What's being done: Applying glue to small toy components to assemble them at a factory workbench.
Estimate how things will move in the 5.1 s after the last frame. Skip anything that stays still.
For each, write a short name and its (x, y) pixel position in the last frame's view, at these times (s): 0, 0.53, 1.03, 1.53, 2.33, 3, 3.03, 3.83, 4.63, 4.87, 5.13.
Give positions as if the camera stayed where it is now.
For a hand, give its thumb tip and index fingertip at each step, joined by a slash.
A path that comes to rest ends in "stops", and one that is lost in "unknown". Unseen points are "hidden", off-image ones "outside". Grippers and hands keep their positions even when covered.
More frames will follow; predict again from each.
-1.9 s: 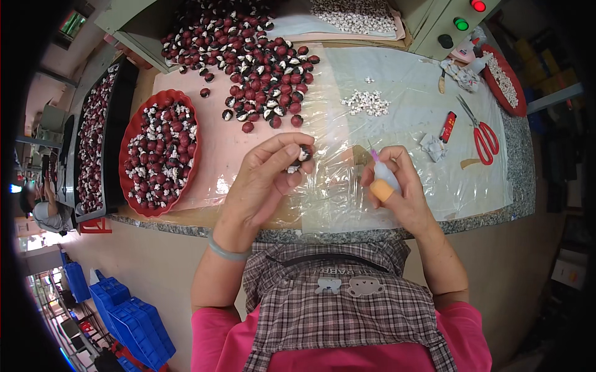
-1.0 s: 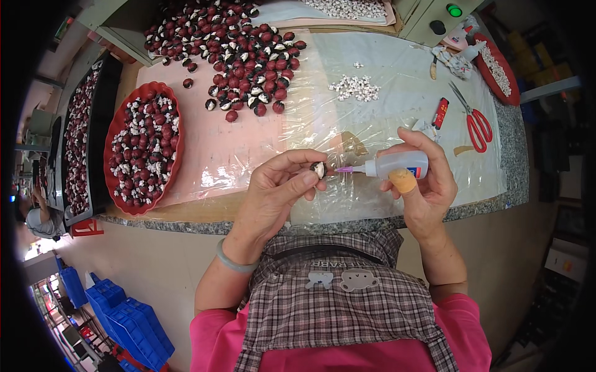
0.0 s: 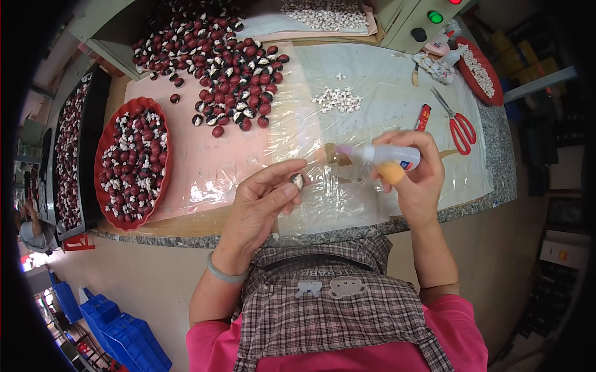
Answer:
glue bottle with purple nozzle: (389, 156) (379, 100) (381, 93) (368, 99) (370, 155) (355, 194) (354, 196) (355, 185) (375, 172) (379, 172) (374, 180)
red, black and white toy ball: (297, 181) (295, 182) (294, 182) (295, 181) (303, 178) (310, 186) (309, 186) hidden hidden hidden hidden
red, black and white toy ball: (263, 122) (263, 122) (263, 122) (263, 122) (263, 122) (263, 122) (263, 122) (261, 121) (300, 177) (303, 181) (305, 181)
tiny white toy part: hidden hidden hidden hidden (330, 170) (316, 186) (315, 186) hidden hidden hidden hidden
left hand: (294, 186)/(301, 162) (290, 189)/(298, 169) (290, 187)/(298, 169) (291, 187)/(299, 169) (301, 184)/(309, 167) (311, 197)/(315, 179) (310, 197)/(314, 179) (263, 130)/(254, 118) (292, 177)/(305, 161) (297, 179)/(310, 167) (298, 180)/(311, 168)
right hand: (382, 164)/(392, 139) (373, 109)/(375, 93) (370, 99)/(369, 90) (359, 104)/(360, 93) (338, 170)/(337, 163) (321, 193)/(328, 185) (322, 193)/(326, 185) (326, 191)/(322, 176) (360, 183)/(361, 159) (366, 183)/(376, 149) (371, 186)/(378, 147)

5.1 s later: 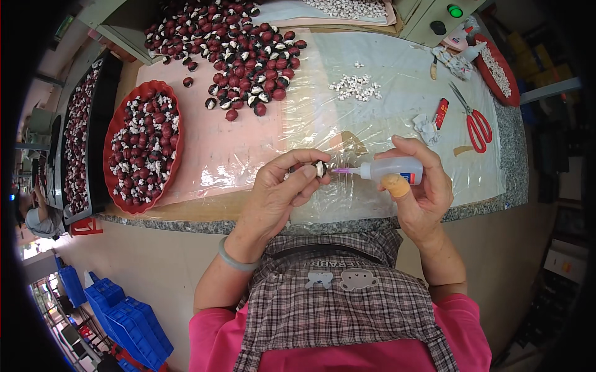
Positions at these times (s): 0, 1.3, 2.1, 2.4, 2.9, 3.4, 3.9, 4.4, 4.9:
glue bottle with purple nozzle: (391, 170) (410, 123) (371, 108) (382, 115) (373, 166) (368, 178) (364, 173) (381, 174) (383, 168)
red, black and white toy ball: (319, 168) (310, 168) (311, 168) (309, 166) (319, 171) (323, 178) (232, 152) hidden hidden
red, black and white toy ball: (260, 110) (260, 110) (260, 110) (260, 110) (260, 110) (260, 110) (260, 110) (257, 109) (271, 131)
left hand: (312, 167)/(326, 156) (306, 171)/(317, 154) (305, 171)/(318, 157) (305, 169)/(319, 154) (317, 175)/(327, 158) (324, 185)/(329, 165) (229, 163)/(230, 143) (254, 124)/(250, 112) (269, 135)/(270, 122)
right hand: (388, 177)/(396, 137) (399, 127)/(400, 117) (367, 114)/(366, 98) (364, 122)/(363, 114) (341, 174)/(340, 167) (338, 182)/(341, 175) (329, 188)/(326, 153) (350, 181)/(349, 160) (362, 178)/(367, 150)

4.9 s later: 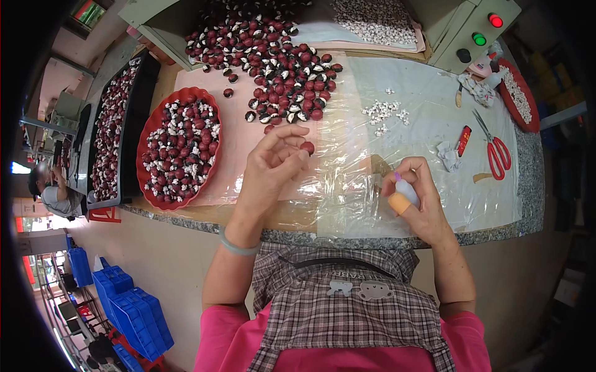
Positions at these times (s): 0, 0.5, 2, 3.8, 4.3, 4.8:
glue bottle with purple nozzle: (406, 191) (413, 184) (426, 168) (387, 140) (381, 145) (382, 184)
red, black and white toy ball: (306, 149) (339, 185) (334, 186) (330, 182) (328, 183) (336, 187)
left hand: (304, 152)/(306, 140) (329, 185)/(340, 171) (327, 188)/(334, 174) (324, 185)/(336, 168) (323, 188)/(333, 169) (333, 193)/(340, 176)
right hand: (387, 199)/(393, 173) (396, 197)/(404, 166) (414, 177)/(423, 151) (385, 144)/(380, 129) (379, 154)/(373, 140) (360, 193)/(356, 182)

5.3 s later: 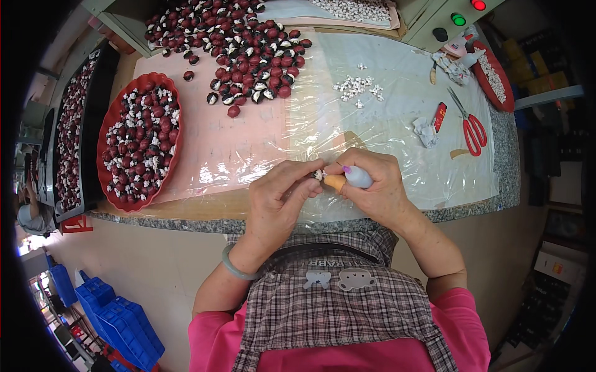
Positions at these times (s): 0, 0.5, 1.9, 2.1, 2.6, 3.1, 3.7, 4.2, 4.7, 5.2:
glue bottle with purple nozzle: (358, 177) (373, 166) (383, 161) (382, 163) (395, 165) (388, 174) (391, 178) (397, 121) (367, 103) (371, 150)
red, black and white toy ball: (316, 176) (267, 145) hidden hidden hidden hidden hidden hidden hidden hidden
red, black and white toy ball: hidden hidden (296, 161) (305, 164) (315, 168) (317, 171) (318, 173) (308, 172) (308, 171) (313, 168)
left hand: (314, 182)/(319, 164) (262, 144)/(268, 129) (297, 166)/(308, 147) (300, 167)/(314, 147) (307, 172)/(317, 154) (312, 174)/(319, 157) (313, 176)/(322, 158) (303, 176)/(312, 155) (301, 174)/(311, 154) (313, 172)/(323, 155)
right hand: (336, 181)/(334, 170) (338, 175)/(337, 150) (378, 160)/(373, 145) (380, 167)/(374, 147) (392, 171)/(399, 136) (384, 180)/(392, 144) (378, 184)/(392, 153) (376, 126)/(379, 111) (365, 107)/(364, 96) (344, 160)/(338, 155)

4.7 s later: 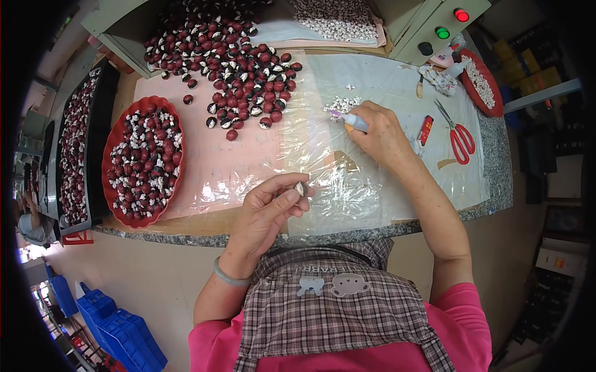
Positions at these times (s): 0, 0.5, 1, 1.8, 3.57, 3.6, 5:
glue bottle with purple nozzle: (355, 122) (357, 168) (349, 184) (355, 185) (366, 187) (366, 187) (375, 116)
red, black and white toy ball: (232, 135) (232, 135) (232, 135) (232, 135) (302, 190) (302, 190) (299, 184)
left hand: (295, 192)/(303, 173) (305, 190)/(314, 174) (312, 198)/(317, 179) (162, 154)/(159, 133) (298, 193)/(305, 177) (298, 193)/(305, 178) (296, 188)/(302, 172)
right hand: (353, 125)/(352, 115) (333, 178)/(327, 174) (324, 189)/(322, 184) (331, 190)/(326, 177) (358, 191)/(366, 155) (358, 191)/(365, 156) (371, 121)/(375, 111)

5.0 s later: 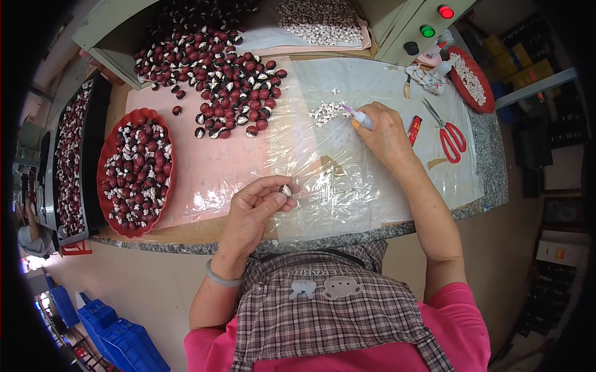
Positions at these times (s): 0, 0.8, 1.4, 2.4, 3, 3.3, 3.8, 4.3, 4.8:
glue bottle with purple nozzle: (362, 119) (345, 189) (338, 203) (356, 181) (365, 180) (370, 179) (365, 187) (359, 190) (387, 149)
red, black and white toy ball: (286, 191) (302, 198) (302, 200) hidden hidden hidden hidden hidden hidden
red, black and white toy ball: (251, 131) (251, 131) (251, 131) (269, 161) (295, 188) (297, 192) (299, 192) (301, 192) (293, 189)
left hand: (283, 195)/(289, 179) (299, 202)/(304, 187) (301, 204)/(303, 190) (264, 163)/(273, 148) (286, 190)/(295, 172) (291, 194)/(300, 178) (293, 194)/(301, 178) (295, 194)/(304, 179) (287, 193)/(296, 173)
right hand: (358, 125)/(362, 115) (319, 196)/(317, 192) (313, 201)/(313, 196) (346, 190)/(346, 168) (353, 191)/(358, 165) (360, 187)/(367, 155) (361, 188)/(369, 151) (355, 189)/(359, 157) (377, 158)/(384, 128)

